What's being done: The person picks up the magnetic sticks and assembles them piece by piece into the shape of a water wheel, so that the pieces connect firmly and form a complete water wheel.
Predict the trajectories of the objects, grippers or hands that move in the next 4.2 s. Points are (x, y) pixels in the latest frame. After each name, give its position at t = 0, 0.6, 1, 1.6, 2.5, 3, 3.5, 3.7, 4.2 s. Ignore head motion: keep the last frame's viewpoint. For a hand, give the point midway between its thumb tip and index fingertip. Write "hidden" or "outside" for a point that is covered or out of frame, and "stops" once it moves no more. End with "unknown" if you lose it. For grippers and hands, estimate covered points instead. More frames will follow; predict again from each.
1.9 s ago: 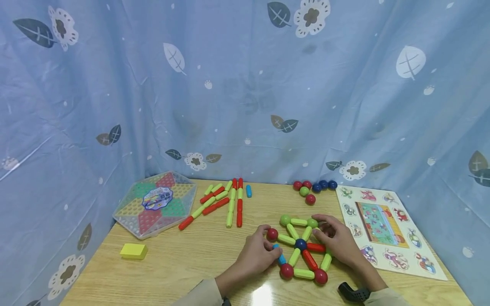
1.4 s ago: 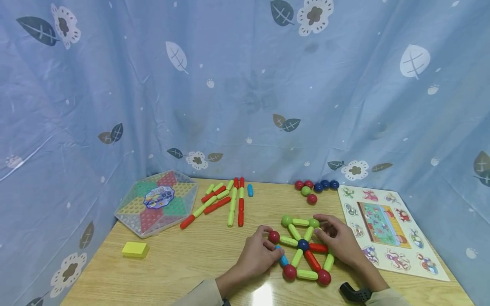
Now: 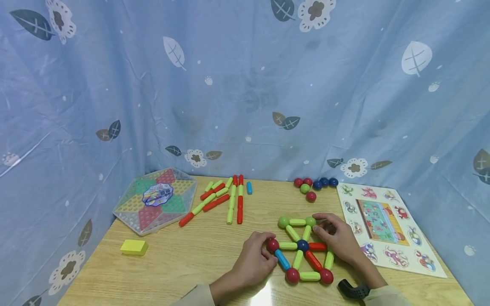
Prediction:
yellow-green magnetic stick: (230, 216) (230, 216) (230, 216) (230, 216) (230, 213) (223, 215) (253, 228) (264, 234) (271, 238)
left hand: (277, 250) (278, 259) (276, 258) (229, 225) (235, 215) (227, 218) (255, 225) (266, 230) (272, 228)

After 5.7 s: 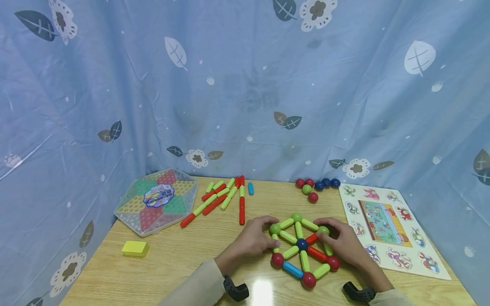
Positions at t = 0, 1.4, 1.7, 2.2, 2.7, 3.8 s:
magnetic stick-and-ball wheel: (302, 244) (293, 239) (293, 239) (293, 239) (293, 239) (298, 242)
yellow-green magnetic stick: (276, 242) (269, 233) (268, 235) (262, 238) stops
red magnetic stick: (242, 217) (242, 217) (242, 217) (242, 217) (239, 212) (298, 230)
left hand: (282, 235) (272, 226) (263, 216) (243, 209) (241, 215) (302, 232)

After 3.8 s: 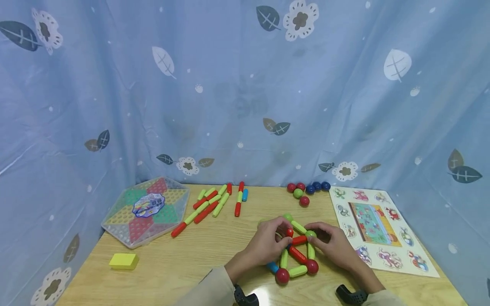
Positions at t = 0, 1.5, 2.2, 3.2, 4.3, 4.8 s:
magnetic stick-and-ball wheel: (291, 246) (270, 253) (270, 253) (268, 253) (277, 254) (289, 257)
yellow-green magnetic stick: (247, 240) (247, 240) (247, 240) (233, 246) (245, 240) (261, 236)
red magnetic stick: (289, 234) (270, 245) (270, 246) (270, 247) (280, 248) (292, 252)
red magnetic ball: (304, 201) (304, 201) (278, 227) (272, 236) (282, 239) (295, 242)
left hand: (294, 236) (273, 248) (242, 230) (244, 233) (244, 225) (243, 204)
right hand: (308, 234) (308, 199) (283, 225) (276, 235) (286, 231) (305, 236)

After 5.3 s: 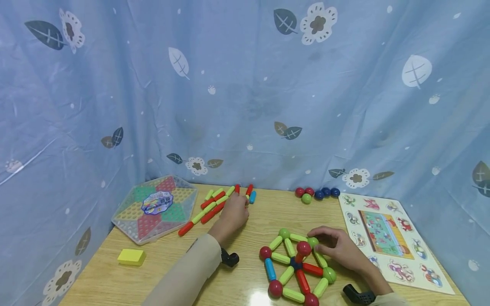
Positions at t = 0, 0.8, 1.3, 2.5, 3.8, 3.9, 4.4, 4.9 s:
magnetic stick-and-ball wheel: (297, 263) (296, 260) (294, 250) (287, 250) stops
yellow-green magnetic stick: (276, 243) (277, 239) (279, 229) (287, 227) stops
red magnetic stick: (300, 258) (299, 254) (296, 244) (290, 244) stops
red magnetic ball: (304, 249) (302, 246) (300, 235) (294, 236) stops
red magnetic stick: (253, 223) (269, 247) (274, 254) (261, 238) stops
green magnetic ball: (306, 198) (306, 198) (306, 198) (306, 198) (304, 199) (305, 199) (275, 219) (263, 229)
left hand: (247, 209) (274, 242) (280, 257) (266, 245) stops
right hand: (313, 242) (307, 244) (310, 238) (319, 234) (306, 198) (306, 197) (277, 217) (263, 230)

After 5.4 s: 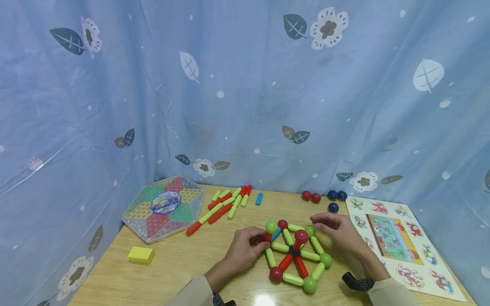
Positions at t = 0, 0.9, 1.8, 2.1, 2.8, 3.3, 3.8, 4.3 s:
red magnetic stick: (194, 229) (194, 229) (198, 227) (218, 236) (280, 261) (282, 266) (274, 254) (272, 254)
left hand: (272, 243) (201, 244) (199, 231) (196, 234) (285, 263) (288, 273) (279, 261) (260, 249)
right hand: (315, 224) (315, 233) stops

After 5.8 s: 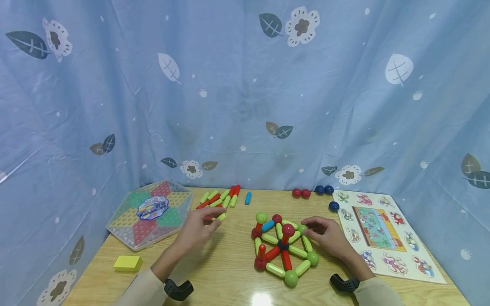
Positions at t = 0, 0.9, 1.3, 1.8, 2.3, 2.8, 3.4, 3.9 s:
yellow-green magnetic stick: (220, 218) (280, 222) (277, 223) (273, 223) (268, 223) (273, 221) stops
left hand: (225, 218) (284, 224) (283, 225) (279, 223) (257, 231) stops
right hand: (305, 229) (287, 243) (287, 240) (285, 239) (284, 239) (328, 214) (341, 202) (333, 205)

